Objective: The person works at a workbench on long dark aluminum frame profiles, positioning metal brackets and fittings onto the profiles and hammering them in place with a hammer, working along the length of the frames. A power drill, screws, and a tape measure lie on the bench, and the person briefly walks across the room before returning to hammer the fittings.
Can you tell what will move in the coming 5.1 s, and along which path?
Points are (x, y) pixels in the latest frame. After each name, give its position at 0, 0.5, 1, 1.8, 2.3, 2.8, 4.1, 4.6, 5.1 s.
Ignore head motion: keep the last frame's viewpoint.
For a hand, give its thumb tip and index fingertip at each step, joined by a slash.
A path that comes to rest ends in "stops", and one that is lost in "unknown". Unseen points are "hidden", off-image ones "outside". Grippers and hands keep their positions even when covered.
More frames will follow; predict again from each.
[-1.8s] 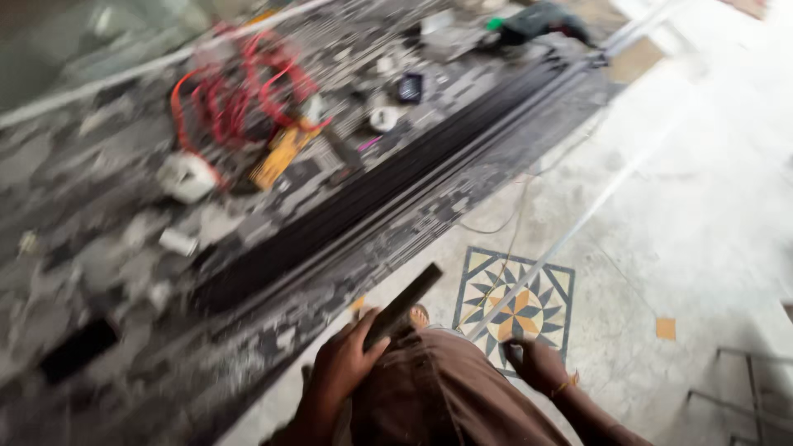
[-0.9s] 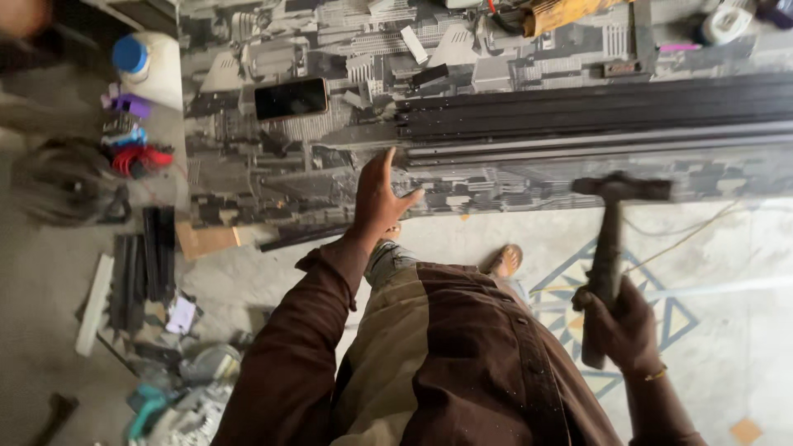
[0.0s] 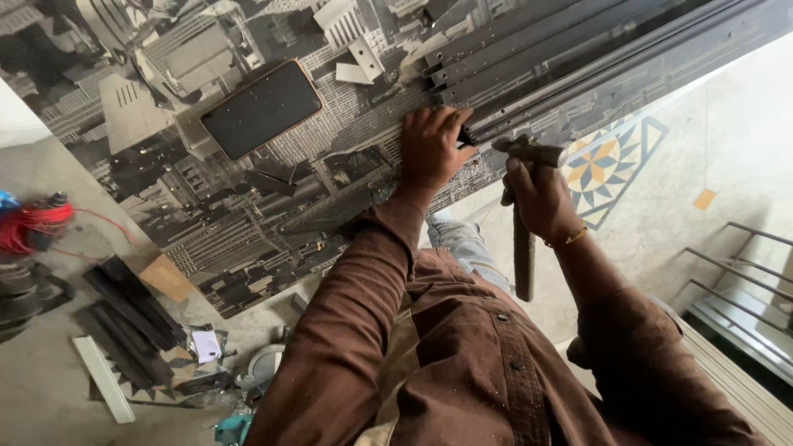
hammer with dark wooden handle: (525, 211) (512, 208) (519, 207) (504, 202) (534, 207) (538, 194) (559, 190) (567, 187) (548, 192)
right hand: (513, 161)/(509, 172) (490, 159)/(492, 154) (487, 151)/(494, 146) (489, 140)/(490, 160) (506, 133)/(510, 143) (504, 139)/(509, 136) (535, 123)/(535, 141) (543, 121)/(546, 144) (520, 114)/(524, 143)

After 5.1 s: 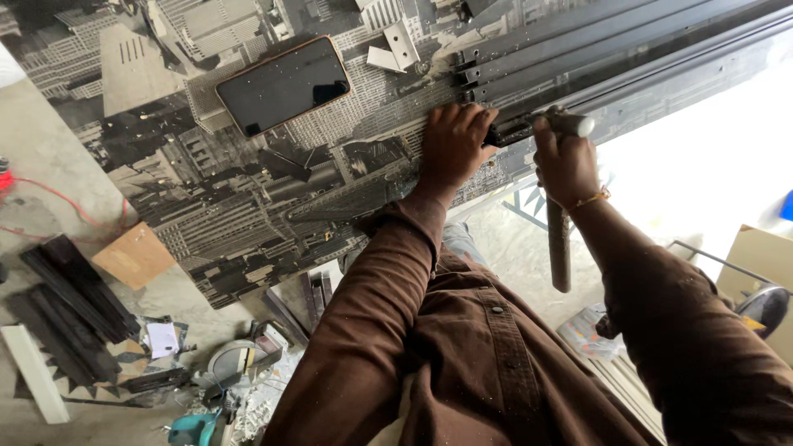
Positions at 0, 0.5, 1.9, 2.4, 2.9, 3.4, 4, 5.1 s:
hammer with dark wooden handle: (559, 198) (567, 190) (527, 200) (535, 203) (542, 198) (536, 213) (543, 205) (555, 198)
right hand: (541, 120)/(539, 149) (536, 126)/(540, 127) (521, 120)/(516, 149) (512, 130)/(515, 135) (506, 138)/(508, 132) (521, 139)/(519, 157) (504, 141)/(506, 133) (522, 129)/(528, 133)

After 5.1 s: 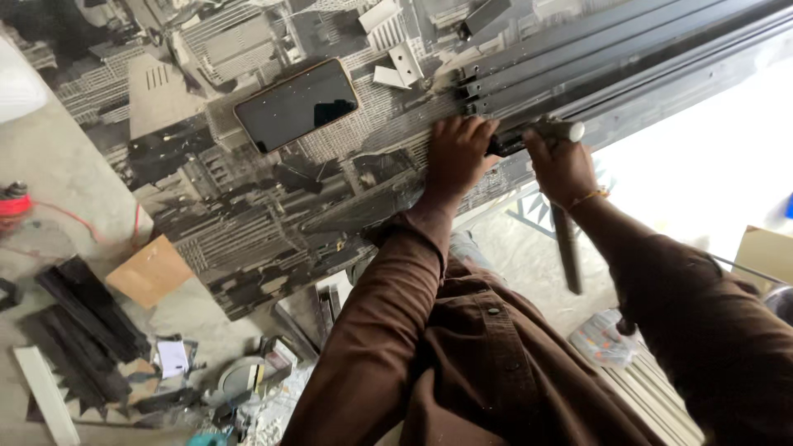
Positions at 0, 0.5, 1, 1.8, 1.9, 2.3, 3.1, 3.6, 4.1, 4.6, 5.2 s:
hammer with dark wooden handle: (559, 202) (579, 194) (588, 228) (566, 207) (563, 199) (561, 214) (528, 192) (570, 283) (632, 285) (685, 287) (747, 239)
left hand: (505, 157)/(500, 111) (500, 160)/(496, 118) (504, 152)/(498, 111) (504, 151)/(496, 111) (507, 154)/(497, 109) (506, 156)/(502, 109) (507, 152)/(506, 110) (513, 146)/(508, 107) (612, 164)/(628, 110) (775, 78)/outside outside
right hand: (523, 138)/(529, 142) (541, 133)/(541, 137) (572, 189)/(566, 175) (551, 163)/(563, 142) (558, 161)/(567, 142) (548, 165)/(563, 146) (511, 179)/(525, 161) (558, 265)/(564, 262) (582, 317)/(575, 323) (689, 265)/(673, 262) (741, 213)/(719, 222)

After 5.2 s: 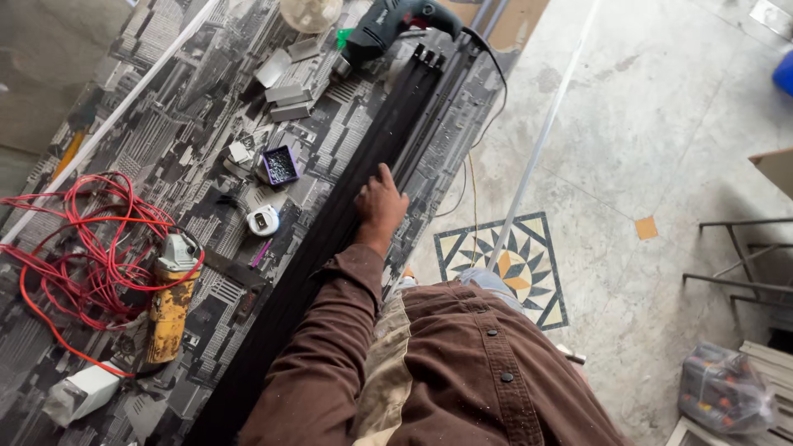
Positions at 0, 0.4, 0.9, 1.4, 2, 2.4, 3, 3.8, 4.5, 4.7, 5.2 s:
hammer with dark wooden handle: (570, 358) (568, 247) (541, 172) (505, 146) (511, 154) (512, 146) (513, 138) (512, 125) (520, 119) stops
left hand: (407, 191)/(380, 157) (409, 173)/(396, 162) (411, 174)/(395, 157) (409, 173)/(401, 146) (416, 178)/(407, 153) (418, 177)/(408, 154) (420, 179)/(410, 154) (414, 178)/(406, 154) stops
right hand: (535, 343)/(542, 347) (539, 218)/(537, 237) (494, 138)/(499, 151) (454, 129)/(459, 125) (473, 141)/(473, 142) (469, 137)/(473, 137) (471, 134)/(478, 135) (465, 121)/(470, 122) (473, 111)/(480, 115) (464, 115)/(467, 112) (470, 102)/(478, 104)

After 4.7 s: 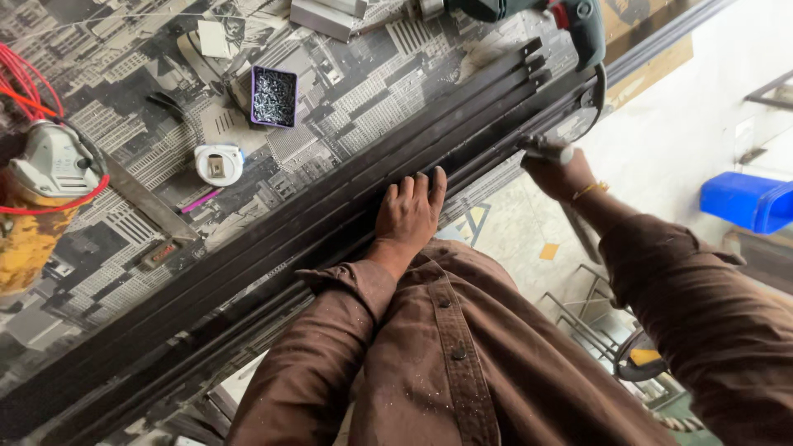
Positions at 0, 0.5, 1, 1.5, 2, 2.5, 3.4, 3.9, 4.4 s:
hammer with dark wooden handle: (567, 201) (572, 194) (568, 211) (535, 219) (523, 221) (532, 209) (542, 202) (545, 204) (552, 199)
right hand: (520, 154)/(523, 148) (534, 142)/(539, 146) (542, 161)/(542, 158) (508, 167)/(512, 168) (500, 163)/(504, 163) (497, 164)/(503, 157) (509, 157)/(515, 151) (517, 150)/(521, 148) (521, 146)/(526, 142)

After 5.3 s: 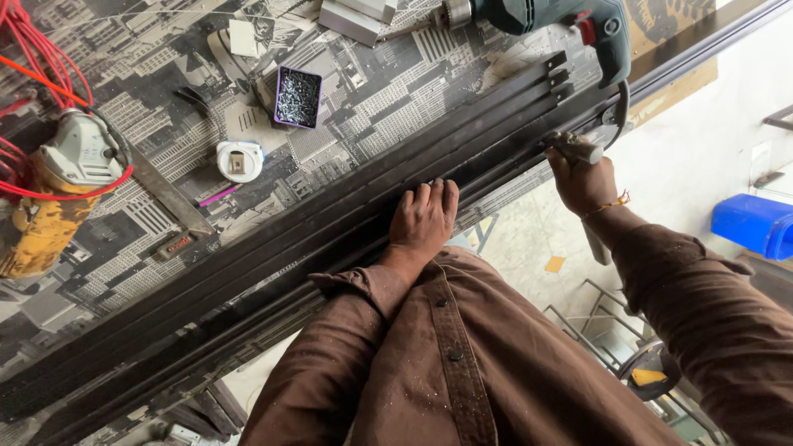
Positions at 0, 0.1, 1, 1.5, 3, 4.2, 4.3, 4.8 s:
hammer with dark wooden handle: (586, 198) (587, 199) (582, 219) (562, 212) (532, 299) (510, 297) (509, 306) (586, 302)
long dark grooved aluminum track profile: (446, 204) (446, 204) (446, 204) (451, 195) (298, 328) (313, 261) (340, 255) (406, 234)
left hand: (446, 198)/(448, 177) (447, 198)/(447, 177) (445, 197)/(447, 177) (444, 198)/(448, 174) (325, 295)/(323, 285) (210, 367)/(182, 334) (254, 330)/(234, 301) (482, 188)/(481, 158)
right hand: (546, 145)/(551, 140) (546, 146)/(550, 138) (571, 172)/(583, 151) (542, 174)/(554, 154) (500, 292)/(502, 282) (487, 296)/(495, 280) (487, 302)/(502, 283) (587, 254)/(576, 248)

